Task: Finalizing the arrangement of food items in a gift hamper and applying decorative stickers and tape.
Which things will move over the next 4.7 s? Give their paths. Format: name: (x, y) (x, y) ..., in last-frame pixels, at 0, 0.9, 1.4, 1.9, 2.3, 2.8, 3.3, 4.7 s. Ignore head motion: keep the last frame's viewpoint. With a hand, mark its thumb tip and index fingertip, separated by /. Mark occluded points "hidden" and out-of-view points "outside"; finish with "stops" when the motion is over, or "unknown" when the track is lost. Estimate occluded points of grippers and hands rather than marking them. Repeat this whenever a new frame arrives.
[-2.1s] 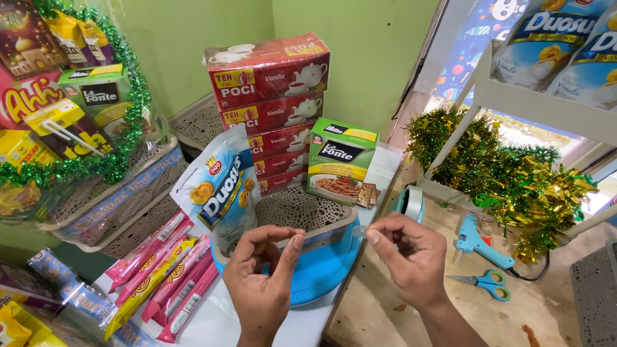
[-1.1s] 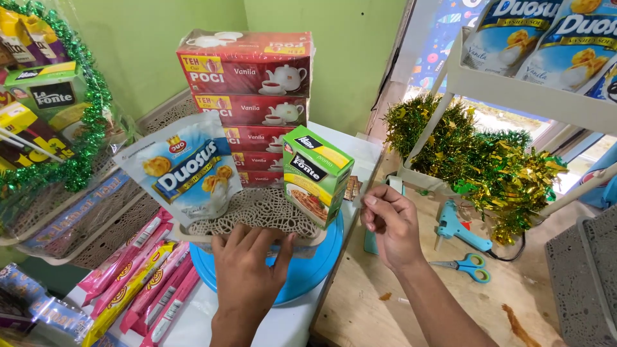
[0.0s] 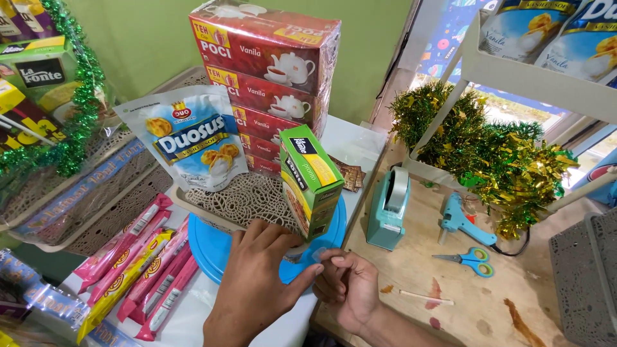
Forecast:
piece of clear tape: (310, 254) (313, 254) (311, 251) (311, 248) (311, 247) (317, 252) (313, 243) (313, 240)
left hand: (320, 265)/(302, 246) (318, 249)/(304, 243) (315, 244)/(304, 243) (315, 240)/(302, 243) (314, 238)/(301, 243) (318, 240)/(301, 247) (314, 243)/(299, 249) (306, 242)/(297, 247)
right hand: (336, 262)/(324, 259) (330, 258)/(318, 256) (331, 254)/(320, 253) (331, 249)/(315, 246) (330, 248)/(313, 244) (344, 250)/(325, 258) (345, 247)/(319, 243) (332, 249)/(314, 239)

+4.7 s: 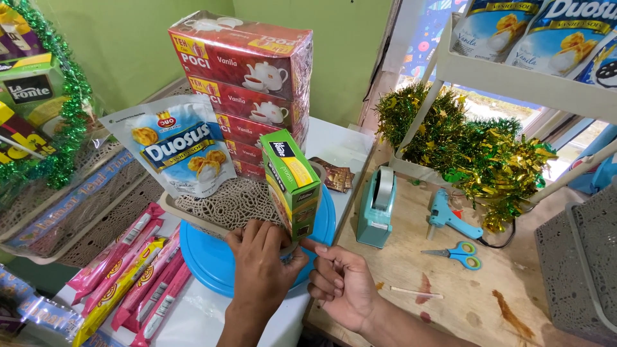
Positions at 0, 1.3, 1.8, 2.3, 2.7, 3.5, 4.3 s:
beige lattice hamper basket with groceries: (231, 206) (242, 212) stops
piece of clear tape: (300, 243) (315, 223) (314, 222) (314, 222) (315, 222) (315, 222) (318, 218)
left hand: (293, 245)/(283, 250) (319, 248)/(311, 228) stops
right hand: (319, 250)/(301, 242) (318, 222)/(339, 239) (320, 220)/(340, 237) (317, 223)/(338, 237) (317, 224)/(322, 227) (318, 222)/(339, 232) (325, 215)/(325, 225)

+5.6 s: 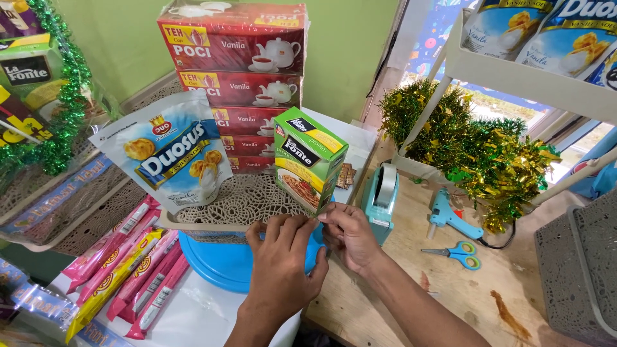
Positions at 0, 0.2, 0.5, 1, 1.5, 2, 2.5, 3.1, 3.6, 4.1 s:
green La Fonte pasta box: (308, 159) (308, 159) (308, 159) (308, 159) (308, 159) (308, 159) (308, 159) (309, 157) (310, 157) (308, 132)
left hand: (323, 248)/(315, 223) (324, 249)/(315, 223) (324, 249)/(315, 222) (320, 248)/(314, 225) (319, 252)/(314, 232) (324, 258)/(316, 231) (324, 260)/(316, 232) (324, 258)/(315, 232) (325, 257)/(316, 232) (342, 264)/(337, 237)
right hand: (319, 217)/(332, 222) (319, 217)/(332, 220) (319, 217)/(333, 215) (316, 218)/(333, 217) (317, 216)/(333, 213) (317, 214)/(335, 212) (319, 216)/(332, 211) (328, 208)/(339, 204) (336, 200)/(348, 206) (369, 190)/(374, 203)

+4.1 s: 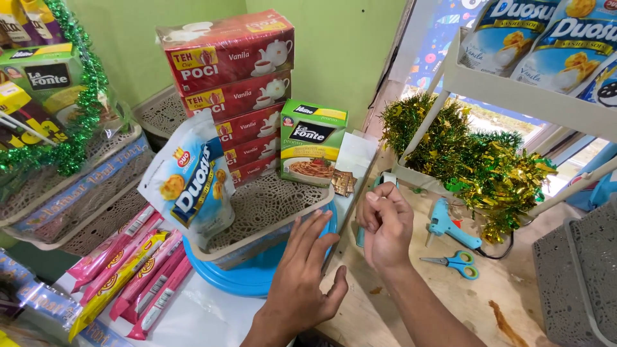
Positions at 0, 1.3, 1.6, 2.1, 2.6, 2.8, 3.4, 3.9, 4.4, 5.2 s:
left hand: (342, 267)/(338, 241) (510, 275)/(507, 233) (339, 173)/(319, 133) (290, 91)/(295, 102) (291, 100)/(296, 104) (288, 103)/(297, 107) (349, 192)/(329, 152) outside outside outside
right hand: (369, 196)/(374, 209) (326, 283)/(326, 277) (323, 271)/(324, 283) (324, 274)/(321, 284) (327, 271)/(322, 282) (323, 273)/(323, 280) (313, 279)/(313, 269) (309, 280)/(308, 260) (303, 292)/(302, 272) (303, 291)/(302, 270)

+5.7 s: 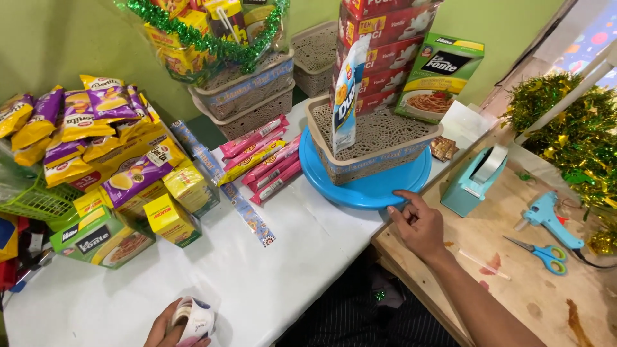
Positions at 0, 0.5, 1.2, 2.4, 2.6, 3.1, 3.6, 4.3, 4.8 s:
roll of thank-you stickers: (193, 321) (376, 190) (414, 178) (418, 175) (419, 177) (431, 184) (431, 180) (421, 181) (418, 179)
left hand: (194, 328)/(182, 303) (375, 221)/(375, 209) (400, 199)/(414, 175) (371, 176)/(367, 185) (372, 179)/(366, 187) (394, 192)/(388, 199) (413, 198)/(406, 201) (414, 190)/(406, 198) (409, 177)/(396, 165)
right hand: (391, 209)/(396, 194) (388, 230)/(381, 155) (416, 181)/(424, 154) (440, 189)/(463, 144) (442, 189)/(462, 148) (450, 191)/(464, 160) (451, 176)/(451, 153) (446, 164)/(405, 167) (443, 165)/(410, 168)

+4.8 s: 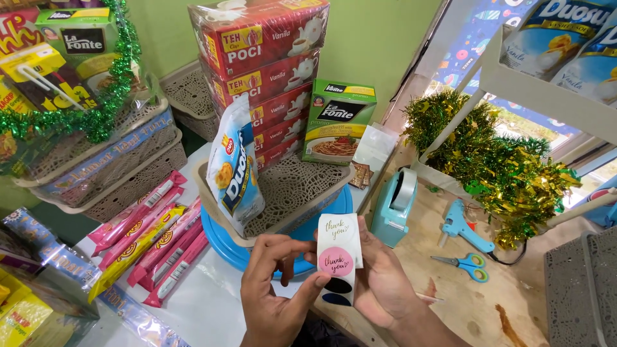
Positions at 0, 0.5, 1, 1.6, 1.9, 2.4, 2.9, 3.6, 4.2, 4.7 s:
roll of thank-you stickers: (338, 253) (327, 253) (323, 261) (339, 261) (339, 254) (334, 247) (325, 245) (315, 247) (318, 243) (318, 243)
left hand: (327, 269)/(309, 249) (323, 267)/(323, 255) (316, 261)/(323, 266) (329, 265)/(327, 264) (338, 272)/(330, 250) (332, 264)/(331, 255) (310, 254)/(315, 245) (329, 265)/(309, 231) (330, 265)/(314, 239) (316, 256)/(314, 245)
right hand: (361, 222)/(329, 229) (343, 236)/(327, 232) (329, 260)/(334, 222) (343, 245)/(333, 219) (342, 242)/(325, 223) (351, 245)/(330, 226) (344, 238)/(325, 223) (343, 230)/(325, 208) (343, 255)/(338, 247) (342, 262)/(340, 248)

